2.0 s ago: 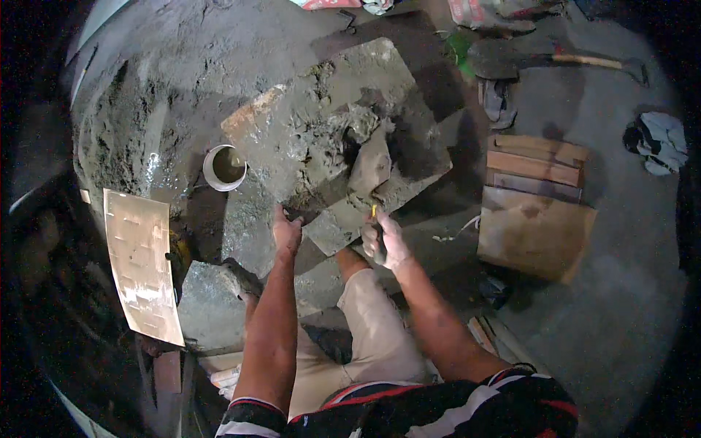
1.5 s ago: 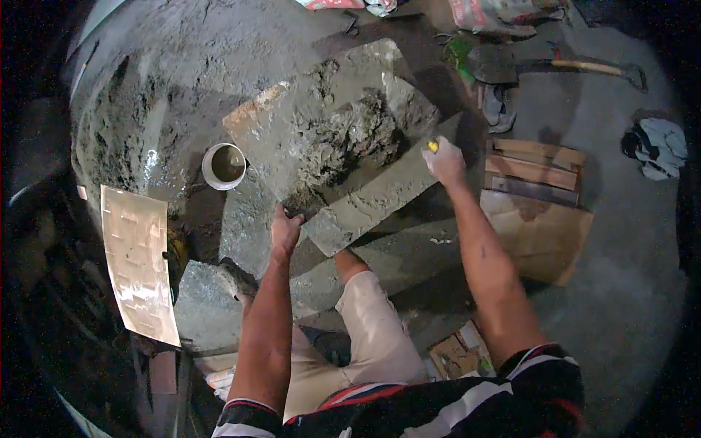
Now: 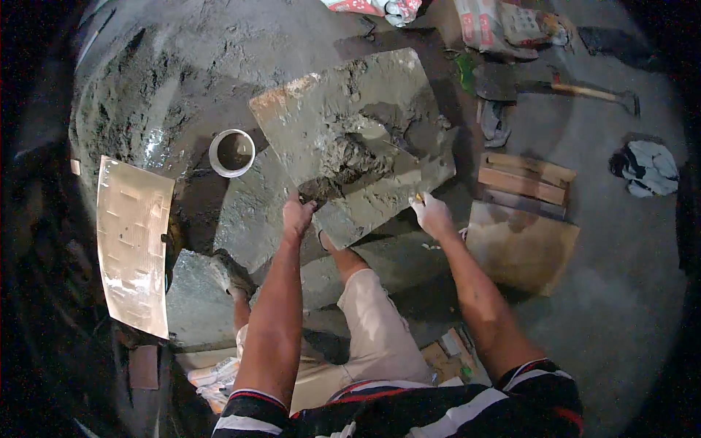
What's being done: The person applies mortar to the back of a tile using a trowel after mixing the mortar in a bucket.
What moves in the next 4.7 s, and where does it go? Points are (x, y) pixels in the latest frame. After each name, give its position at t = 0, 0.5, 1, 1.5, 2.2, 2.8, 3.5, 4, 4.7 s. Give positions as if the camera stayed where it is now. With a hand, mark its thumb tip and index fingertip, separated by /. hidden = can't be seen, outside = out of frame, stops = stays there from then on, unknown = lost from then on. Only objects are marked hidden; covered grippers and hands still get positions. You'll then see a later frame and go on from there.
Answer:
metal trowel with yellow-trimmed handle: (410, 182) (355, 226) (382, 164) (381, 233) (410, 179) (444, 138) (443, 154) (416, 187) (427, 183)
left hand: (313, 203)/(304, 195) (289, 180)/(286, 172) (297, 179)/(292, 177) (292, 178)/(287, 175) (301, 178)/(292, 168) (313, 178)/(302, 169) (305, 190)/(302, 180) (300, 193)/(297, 187) (301, 191)/(298, 185)
right hand: (413, 199)/(422, 200) (370, 249)/(381, 248) (391, 173)/(385, 188) (393, 250)/(404, 251) (416, 196)/(403, 205) (439, 155)/(444, 150) (446, 162)/(455, 162) (421, 205)/(432, 201) (436, 196)/(438, 203)

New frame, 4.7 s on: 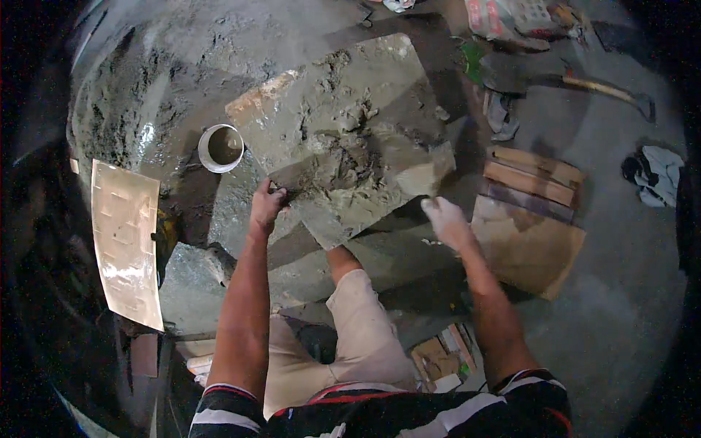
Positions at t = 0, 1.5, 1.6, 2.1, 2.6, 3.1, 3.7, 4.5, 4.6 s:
metal trowel with yellow-trimmed handle: (418, 184) (387, 200) (351, 207) (142, 236) (119, 242) (136, 253) (137, 212) (137, 227) (140, 226)
left hand: (285, 189)/(283, 182) (246, 243)/(234, 230) (230, 266)/(220, 255) (176, 328)/(168, 326) (181, 331)/(172, 327) (175, 316)/(158, 309) (175, 308)/(155, 298) stops
right hand: (427, 199)/(430, 206) (401, 220)/(405, 234) (371, 227)/(378, 239) (148, 243)/(162, 228) (131, 256)/(138, 242) (143, 263)/(156, 247) (144, 216)/(156, 201) (144, 232)/(155, 237) (150, 234)/(162, 241)

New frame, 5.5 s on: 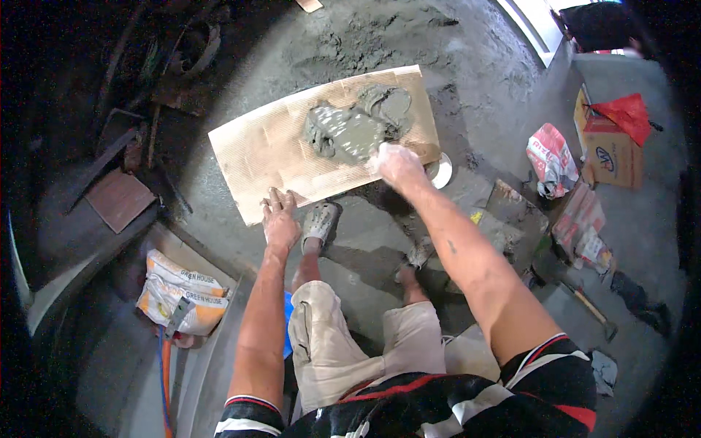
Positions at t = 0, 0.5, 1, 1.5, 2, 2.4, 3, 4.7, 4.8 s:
metal trowel with yellow-trimmed handle: (360, 139) (411, 117) (422, 114) (420, 105) (421, 165) (429, 126) (421, 161) (328, 181) (341, 173)
left hand: (292, 221)/(289, 192) (290, 224)/(288, 193) (291, 227)/(285, 196) (286, 229)/(285, 198) (289, 225)/(285, 194) (287, 224)/(285, 195) (287, 227)/(285, 196) (330, 303)/(299, 285) (327, 303)/(294, 287)
right hand: (376, 152)/(386, 157) (422, 131)/(428, 137) (437, 128)/(443, 134) (436, 123)/(440, 135) (443, 178)/(448, 182) (447, 139)/(453, 144) (438, 179)/(439, 186) (342, 195)/(349, 202) (352, 189)/(365, 194)

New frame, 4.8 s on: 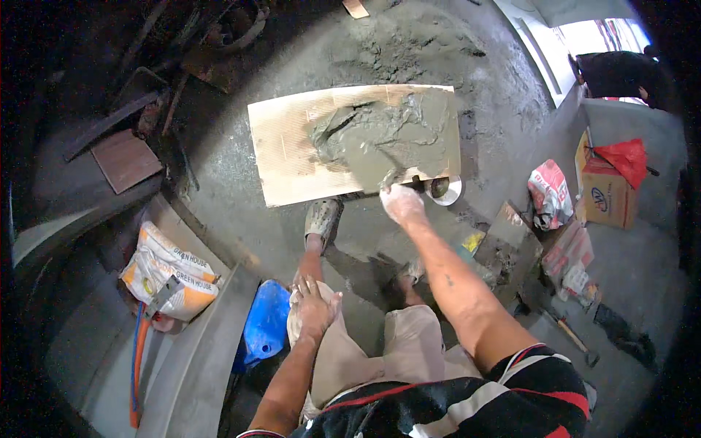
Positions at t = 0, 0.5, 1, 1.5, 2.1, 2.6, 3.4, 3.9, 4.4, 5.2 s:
metal trowel with yellow-trimmed handle: (375, 170) (408, 142) (436, 143) (369, 145) (328, 145) (370, 141) (411, 138) (337, 160) (320, 134) (311, 168)
right hand: (384, 186)/(393, 193) (417, 156)/(426, 162) (440, 156)/(444, 166) (370, 164)/(374, 182) (333, 166)/(335, 180) (375, 159)/(386, 165) (414, 157)/(422, 161) (339, 183)/(341, 195) (326, 155)/(337, 162) (324, 184)/(333, 185)

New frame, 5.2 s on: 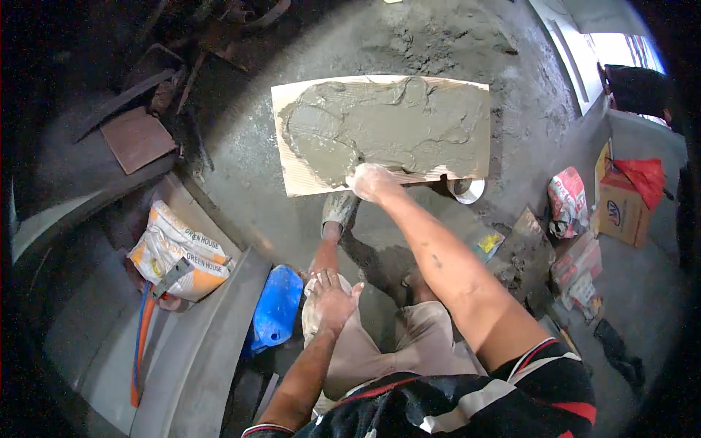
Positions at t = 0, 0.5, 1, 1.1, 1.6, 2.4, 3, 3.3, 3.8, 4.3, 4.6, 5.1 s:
metal trowel with yellow-trimmed handle: (336, 158) (351, 165) (425, 157) (411, 155) (358, 146) (344, 120) (337, 130) (341, 161) (379, 178) (350, 168) (396, 166) (402, 174)
right hand: (350, 176)/(358, 178) (362, 181)/(372, 183) (435, 178)/(442, 186) (423, 177)/(430, 184) (368, 170)/(380, 182) (364, 135)/(371, 139) (344, 147)/(356, 161) (358, 185)/(365, 188) (398, 193)/(407, 196) (367, 191)/(376, 194) (409, 184)/(417, 188) (412, 194)/(419, 201)

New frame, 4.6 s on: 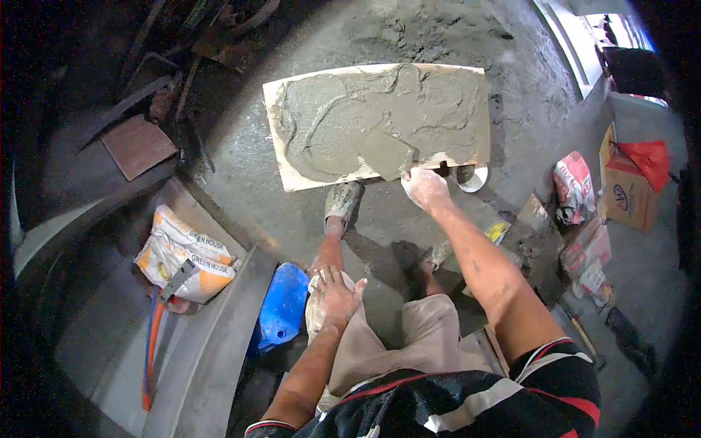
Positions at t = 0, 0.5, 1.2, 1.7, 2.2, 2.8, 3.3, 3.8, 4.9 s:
metal trowel with yellow-trimmed handle: (390, 157) (397, 165) (367, 170) (318, 185) (327, 107) (395, 106) (402, 110) (477, 134) (476, 166)
right hand: (404, 174)/(414, 178) (409, 185)/(417, 191) (371, 194)/(369, 209) (332, 199)/(341, 207) (350, 113)/(364, 114) (404, 132)/(412, 138) (414, 129)/(423, 142) (483, 151)/(485, 159) (476, 185)/(474, 198)

